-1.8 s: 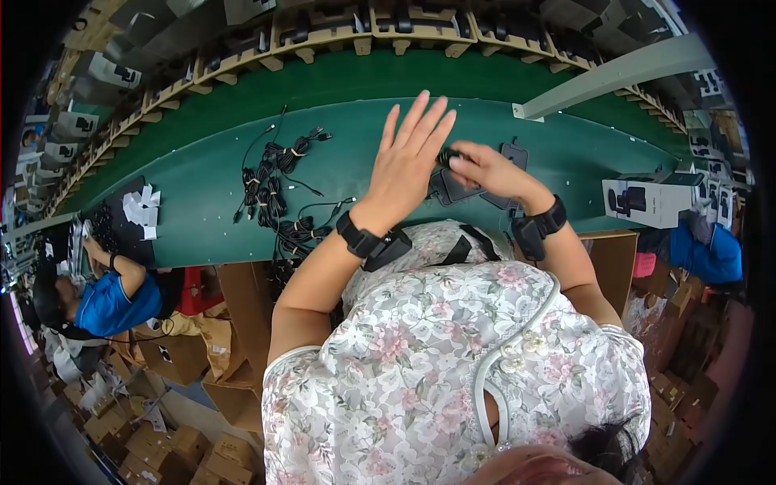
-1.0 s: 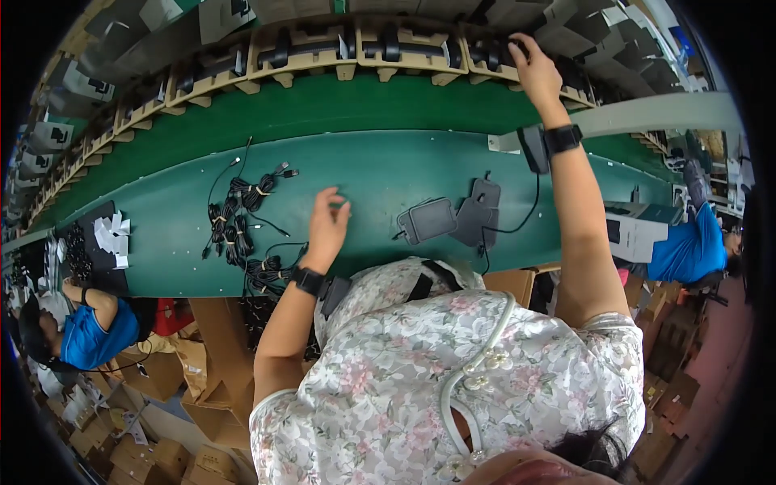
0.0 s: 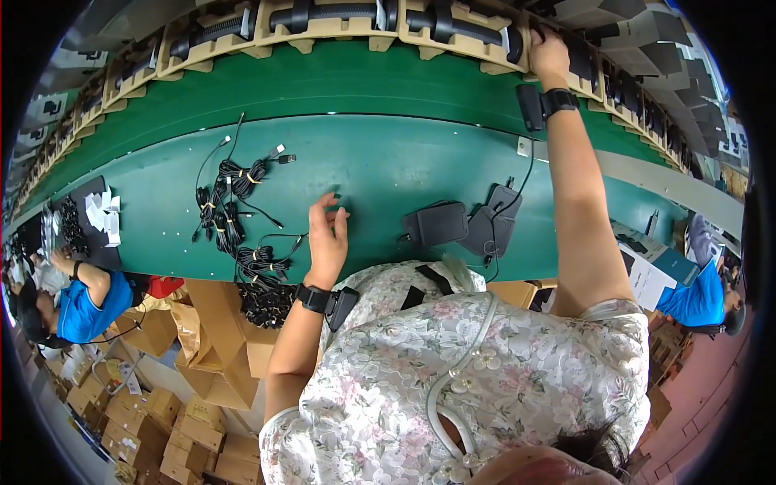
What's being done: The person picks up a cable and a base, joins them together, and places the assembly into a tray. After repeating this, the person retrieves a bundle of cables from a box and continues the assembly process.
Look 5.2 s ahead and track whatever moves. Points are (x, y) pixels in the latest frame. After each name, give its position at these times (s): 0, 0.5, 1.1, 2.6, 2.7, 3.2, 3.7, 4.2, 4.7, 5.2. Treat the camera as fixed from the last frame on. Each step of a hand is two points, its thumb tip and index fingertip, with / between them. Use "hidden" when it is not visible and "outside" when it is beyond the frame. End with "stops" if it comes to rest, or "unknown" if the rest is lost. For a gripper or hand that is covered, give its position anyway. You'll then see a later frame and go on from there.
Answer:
flat dark gray base plate: (443, 223) (443, 223) (443, 223) (443, 223) (443, 223) (443, 223) (430, 209) (551, 54) (553, 55) hidden
left hand: (340, 213)/(332, 198) (346, 220)/(341, 203) (350, 226)/(350, 211) (349, 225)/(350, 212) (350, 227)/(351, 213) (349, 208)/(351, 195) (355, 194)/(357, 182) (325, 219)/(326, 207) (283, 247)/(278, 231) (275, 165)/(266, 152)
right hand: (535, 31)/(543, 27) (543, 35)/(545, 32) (559, 23)/(562, 16) (571, 46)/(567, 41) (559, 40)/(560, 38) (545, 60)/(548, 49) (434, 201)/(434, 165) (561, 38)/(565, 39) (546, 50)/(564, 47) (421, 150)/(416, 139)

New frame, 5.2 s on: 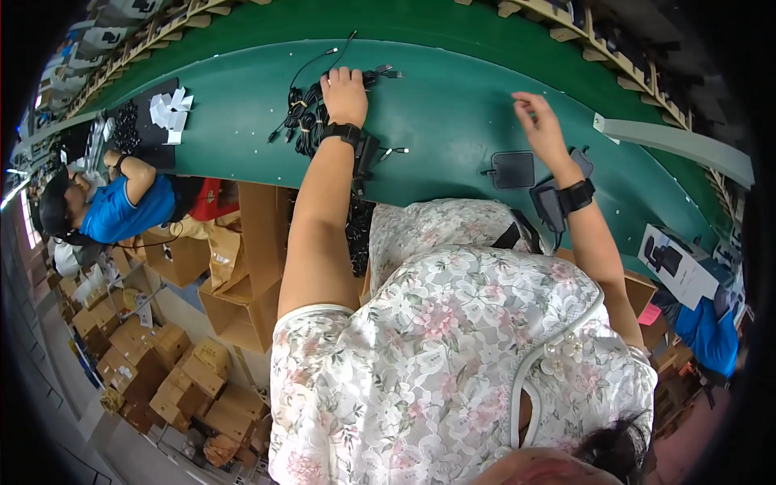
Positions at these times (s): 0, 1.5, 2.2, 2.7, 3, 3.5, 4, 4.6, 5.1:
coiled black USB cable: (343, 82) (618, 84) (661, 70) hidden hidden hidden hidden hidden hidden
flat dark gray base plate: (513, 170) (513, 170) (513, 170) (513, 170) (513, 170) (513, 170) (513, 170) (508, 127) (595, 40)
left hand: (364, 88)/(359, 72) (488, 124)/(493, 118) (436, 133)/(438, 127) (436, 134)/(437, 128) (434, 136)/(434, 131) (427, 129)/(428, 124) (453, 138)/(448, 125) (465, 140)/(457, 137) (486, 108)/(488, 112)
right hand: (519, 107)/(517, 95) (615, 71)/(617, 65) (661, 49)/(659, 53) (651, 49)/(656, 52) (658, 53)/(660, 53) (656, 60)/(661, 62) (639, 51)/(639, 44) (541, 124)/(542, 119) (592, 54)/(593, 56)

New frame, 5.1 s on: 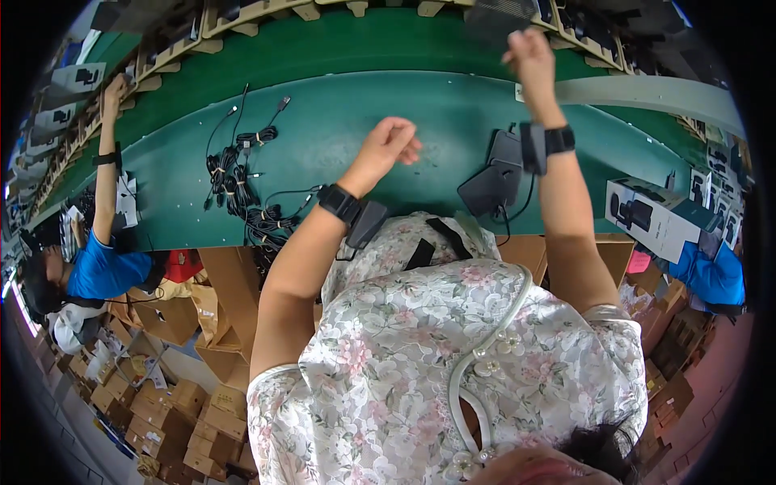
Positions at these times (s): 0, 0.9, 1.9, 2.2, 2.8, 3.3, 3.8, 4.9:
coiled black USB cable: (256, 138) (256, 138) (412, 118) (433, 119) (435, 140) (575, 17) hidden hidden
left hand: (412, 128)/(416, 131) (255, 159)/(230, 153) (420, 127)/(407, 114) (428, 137)/(424, 129) (428, 146)/(430, 130) (400, 170)/(400, 152) (394, 185)/(393, 166) (390, 193)/(390, 181)
right hand: (511, 35)/(513, 37) (513, 77)/(514, 66) (415, 120)/(412, 125) (447, 90)/(428, 87) (446, 145)/(439, 122) (569, 4)/(568, 9) (577, 9)/(583, 12) (585, 11)/(592, 12)

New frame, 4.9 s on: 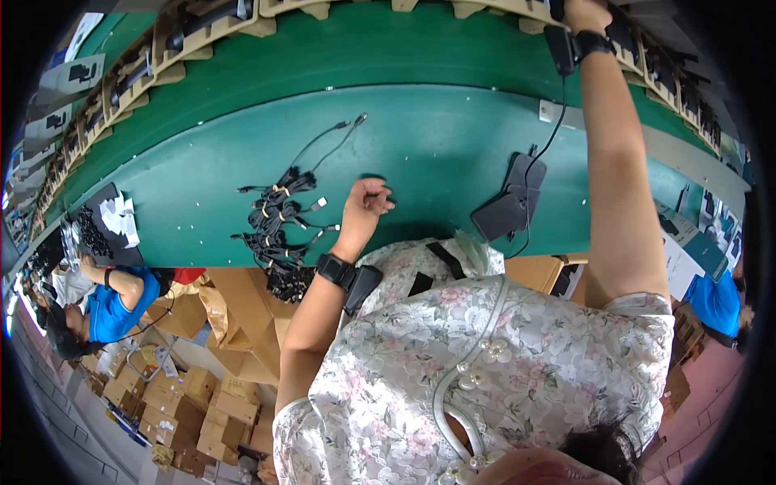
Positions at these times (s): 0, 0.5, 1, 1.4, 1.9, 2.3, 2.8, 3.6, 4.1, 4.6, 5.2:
flat dark gray base plate: (498, 217) (498, 217) (463, 164) (476, 70) outside outside (575, 3) outside outside outside outside
left hand: (381, 196)/(379, 185) (379, 179)/(380, 168) (377, 166)/(377, 157) (371, 174)/(373, 165) (375, 182)/(376, 172) (371, 182)/(372, 173) (363, 180)/(367, 172) (356, 181)/(360, 176) (353, 179)/(357, 175) (350, 179)/(354, 176) (341, 180)/(345, 177)
right hand: outside (517, 76)/(526, 72) (472, 172)/(467, 143) (489, 44)/(489, 55) outside outside (592, 4)/(590, 5) outside (616, 8)/(613, 7) (594, 3)/(594, 5) (595, 2)/(599, 3)

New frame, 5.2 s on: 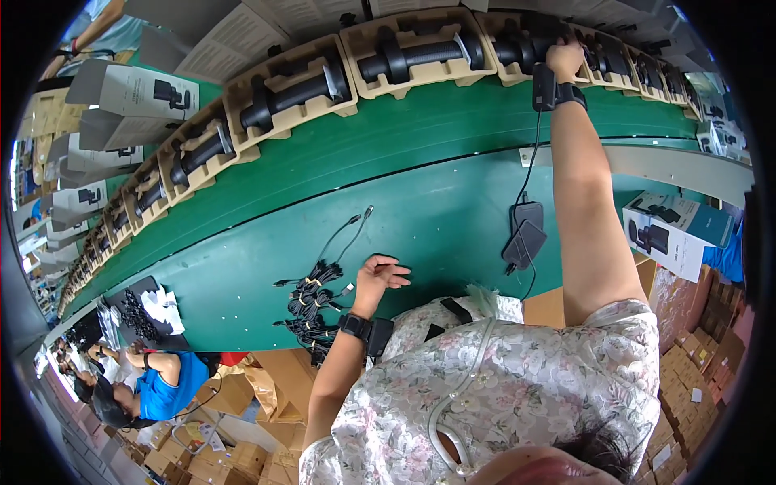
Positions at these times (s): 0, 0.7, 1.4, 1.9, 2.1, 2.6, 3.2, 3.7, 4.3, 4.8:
coiled black USB cable: (316, 273) (295, 306) (377, 242) (389, 245) (395, 252) (440, 231) (520, 213) (509, 46) hidden hidden
coiled black USB cable: (329, 275) (311, 297) hidden hidden hidden (332, 285) stops
left hand: (391, 264)/(395, 262) (316, 270)/(306, 264) (395, 217)/(379, 207) (395, 224)/(386, 202) (392, 203)/(393, 183) (443, 206)/(449, 202) (446, 230)/(446, 212) (410, 278)/(408, 261) (402, 286)/(399, 271) (334, 284)/(325, 281)
right hand: (561, 37)/(565, 34) (469, 187)/(462, 176) (388, 202)/(384, 206) (401, 185)/(394, 185) (408, 206)/(400, 203) (448, 193)/(454, 162) (528, 206)/(523, 189) (513, 40)/(516, 32) (491, 51)/(491, 38) (511, 48)/(521, 40)

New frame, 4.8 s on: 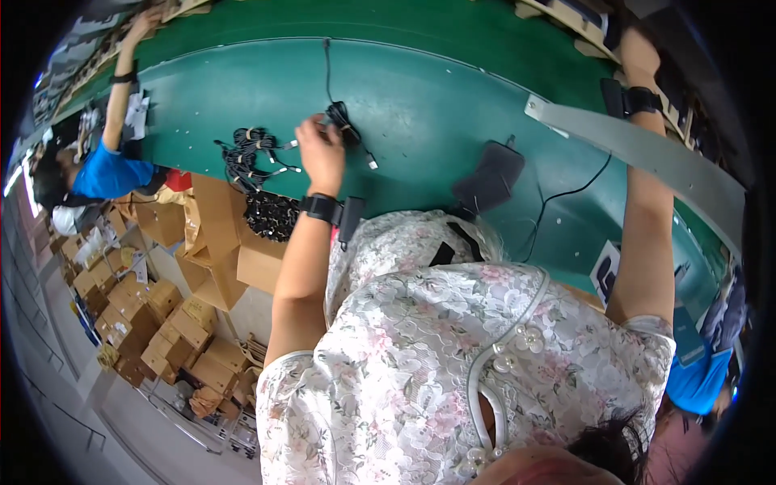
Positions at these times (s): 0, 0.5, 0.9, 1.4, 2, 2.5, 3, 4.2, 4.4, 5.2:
coiled black USB cable: (343, 124) (353, 124) (408, 125) (457, 113) (469, 111) (468, 130) (455, 89) (544, 141) (615, 123) hidden
flat dark gray base plate: (481, 190) (481, 190) (481, 190) (486, 138) (614, 137) (620, 29) hidden hidden hidden hidden
left hand: (329, 126)/(321, 118) (349, 123)/(328, 119) (415, 130)/(405, 117) (471, 114)/(468, 109) (472, 119)/(460, 106) (452, 139)/(452, 117) (437, 95)/(443, 94) (471, 119)/(485, 84) (430, 118)/(439, 88) (486, 200)/(522, 187)
right hand: (625, 29)/(636, 32) (662, 64)/(665, 65) (506, 191)/(510, 199) (487, 146)/(479, 144) (609, 141)/(606, 145) (629, 30)/(632, 30) (624, 113)/(627, 116) (535, 141)/(541, 134) (613, 121)/(619, 122) (604, 2)/(607, 3)

